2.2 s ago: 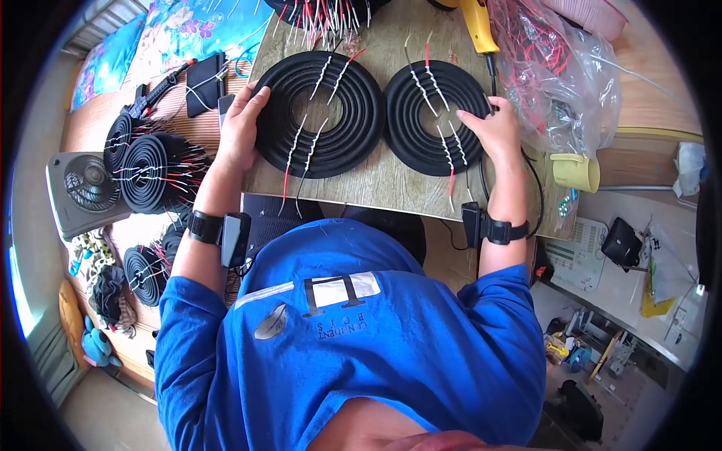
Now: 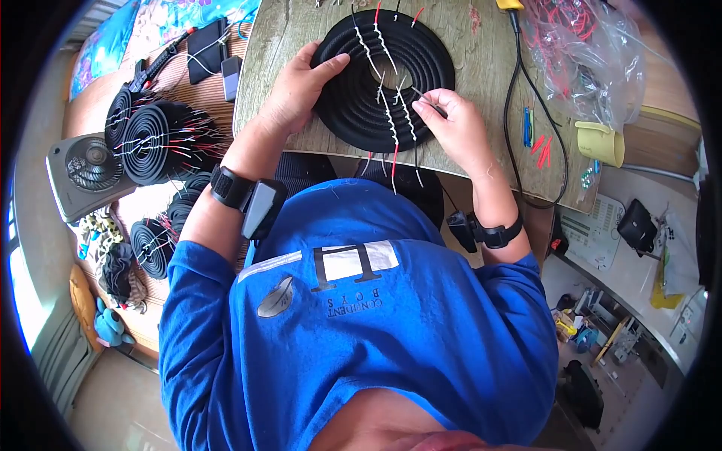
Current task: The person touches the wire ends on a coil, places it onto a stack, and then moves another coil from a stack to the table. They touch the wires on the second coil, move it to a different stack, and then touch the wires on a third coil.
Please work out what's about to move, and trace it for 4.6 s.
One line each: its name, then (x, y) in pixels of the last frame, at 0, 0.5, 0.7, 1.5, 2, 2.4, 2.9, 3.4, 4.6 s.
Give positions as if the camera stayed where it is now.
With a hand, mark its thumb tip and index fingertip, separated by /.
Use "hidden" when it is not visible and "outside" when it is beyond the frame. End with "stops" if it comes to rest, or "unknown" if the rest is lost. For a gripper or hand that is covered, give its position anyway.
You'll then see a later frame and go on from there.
black ribbed coil with wire leads: (382, 81) (383, 80) (390, 83) outside hidden hidden hidden hidden hidden
black ribbed coil with wire leads: (393, 87) (393, 83) (401, 86) outside hidden hidden hidden hidden hidden
small thin metal tool: (422, 97) hidden hidden hidden hidden hidden (477, 55) stops
right hand: (415, 105)/(420, 102) (492, 86)/(482, 81) (481, 85)/(478, 78) (590, 16)/outside unknown

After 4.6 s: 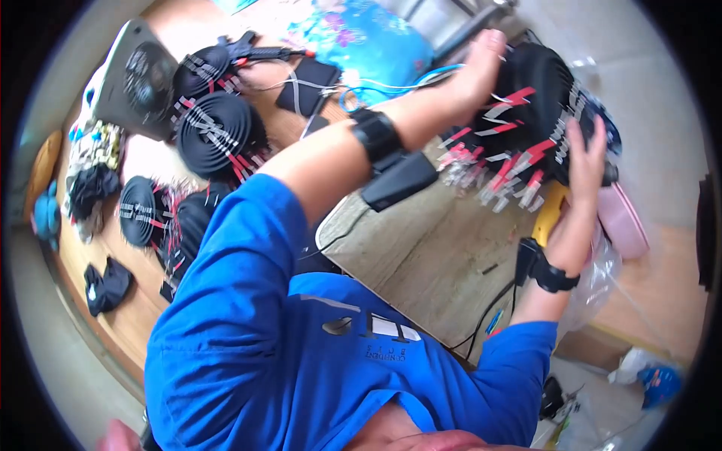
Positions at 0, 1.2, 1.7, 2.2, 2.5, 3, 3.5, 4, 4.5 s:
black ribbed coil with wire leads: (567, 113) (536, 93) (502, 103) (85, 347) (100, 344) (105, 322) (112, 304) (103, 302) (103, 296)
tall stack of black wired coils: (528, 122) (521, 143) (494, 164) (106, 289) (108, 338) (107, 319) (114, 303) (107, 301) (110, 291)
left hand: (498, 33)/(489, 28) (468, 87)/(458, 89) (437, 112)/(448, 105) (107, 246)/(116, 237) (107, 284)/(112, 272) (117, 278)/(123, 265) (127, 291)/(131, 281) (94, 306)/(95, 284) (104, 293)/(97, 284)
right hand: (573, 121)/(593, 115) (580, 214)/(575, 195) (557, 251)/(551, 229) (111, 253)/(102, 193) (121, 323)/(97, 297) (130, 318)/(107, 300) (136, 306)/(115, 287) (138, 300)/(120, 278) (136, 317)/(127, 285)

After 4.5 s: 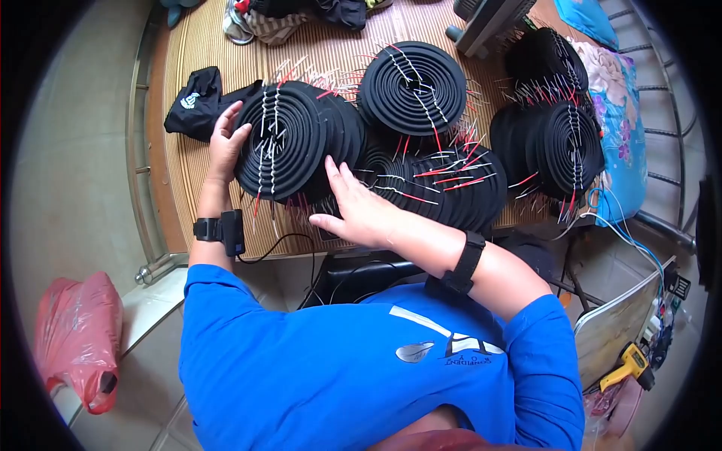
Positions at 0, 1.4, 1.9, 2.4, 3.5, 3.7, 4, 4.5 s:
black ribbed coil with wire leads: (276, 140) (306, 155) (301, 164) (347, 207) stops
tall stack of black wired coils: (302, 144) (327, 169) (330, 181) (360, 215) stops
left hand: (246, 124)/(238, 102) (278, 86)/(272, 62) (353, 113)/(341, 93) (412, 149)/(408, 144) (324, 96)/(308, 96) (328, 95)/(312, 95) (327, 95)/(314, 97) (320, 90)/(319, 97)
right hand: (318, 218)/(332, 160) (568, 262)/(562, 254) (573, 306)/(571, 296) (575, 313)/(575, 302) (569, 312)/(569, 301) stops

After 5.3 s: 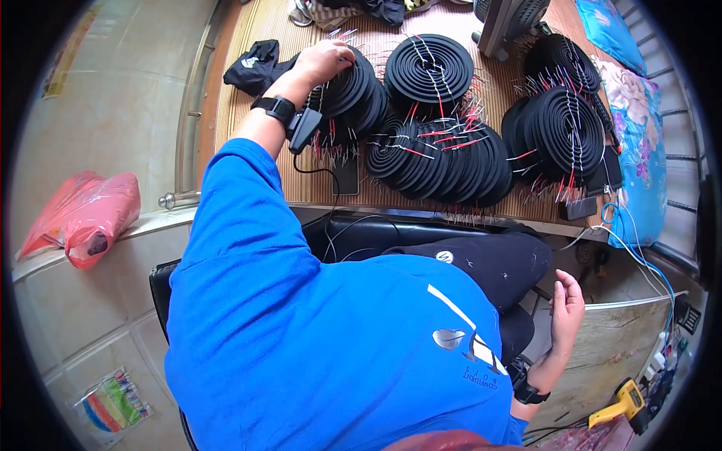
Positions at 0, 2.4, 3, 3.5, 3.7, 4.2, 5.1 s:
left hand: (351, 64)/(352, 59) (347, 64)/(343, 60) (409, 98)/(418, 99) (348, 61)/(347, 62) (374, 73)/(378, 77) (576, 274)/(580, 279) (300, 59)/(300, 53)
right hand: (559, 282)/(559, 271) (552, 280)/(553, 269) (553, 279)/(553, 267) (552, 281)/(552, 268) (549, 281)/(550, 268) (545, 273)/(544, 263) (608, 352)/(619, 345)

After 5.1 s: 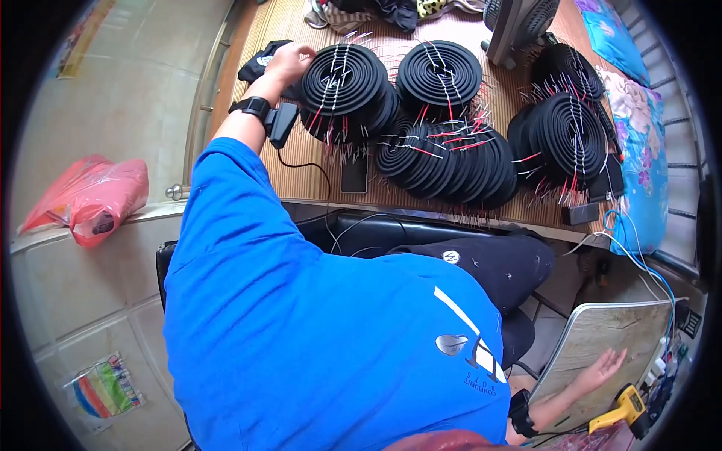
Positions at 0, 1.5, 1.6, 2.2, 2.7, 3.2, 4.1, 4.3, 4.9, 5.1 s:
black ribbed coil with wire leads: (342, 79) (342, 79) (342, 79) (342, 79) (345, 78) (342, 72) (598, 316) (596, 335) (591, 364) (590, 367)
left hand: (317, 57)/(318, 51) (316, 60)/(312, 62) (317, 62)/(312, 63) (363, 60)/(357, 59) (331, 60)/(301, 54) (329, 57)/(302, 44) (608, 259)/(608, 249) (609, 281)/(610, 270) (608, 315)/(609, 307) (610, 319)/(610, 313)
right hand: (611, 352)/(621, 345) (603, 337)/(606, 329) (601, 337)/(605, 329) unknown

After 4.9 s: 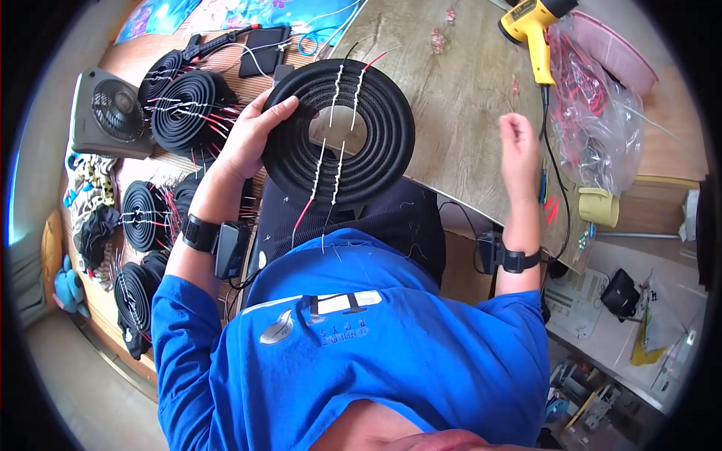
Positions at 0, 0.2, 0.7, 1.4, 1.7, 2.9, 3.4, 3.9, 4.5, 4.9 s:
black ribbed coil with wire leads: (337, 132) (349, 129) (345, 115) (345, 114) (345, 112) (346, 112) (345, 112) (344, 113) (343, 113) (294, 102)
small thin metal tool: (516, 123) (516, 123) (516, 123) (504, 118) (486, 129) (411, 130) (411, 128) (409, 120) (464, 131) (453, 127)
left hand: (293, 100)/(301, 92) (304, 93)/(314, 86) (298, 85)/(310, 80) (295, 96)/(303, 86) (298, 104)/(302, 90) (301, 105)/(301, 93) (300, 104)/(301, 92) (300, 105)/(300, 92) (298, 104)/(300, 93) (232, 101)/(242, 93)
right hand: (503, 122)/(503, 120) (544, 141)/(539, 137) (481, 163)/(477, 155) (505, 132)/(512, 123) (487, 138)/(486, 124) (411, 136)/(406, 110) (415, 136)/(413, 110) (411, 130)/(404, 104) (466, 136)/(457, 109) (462, 142)/(458, 112)

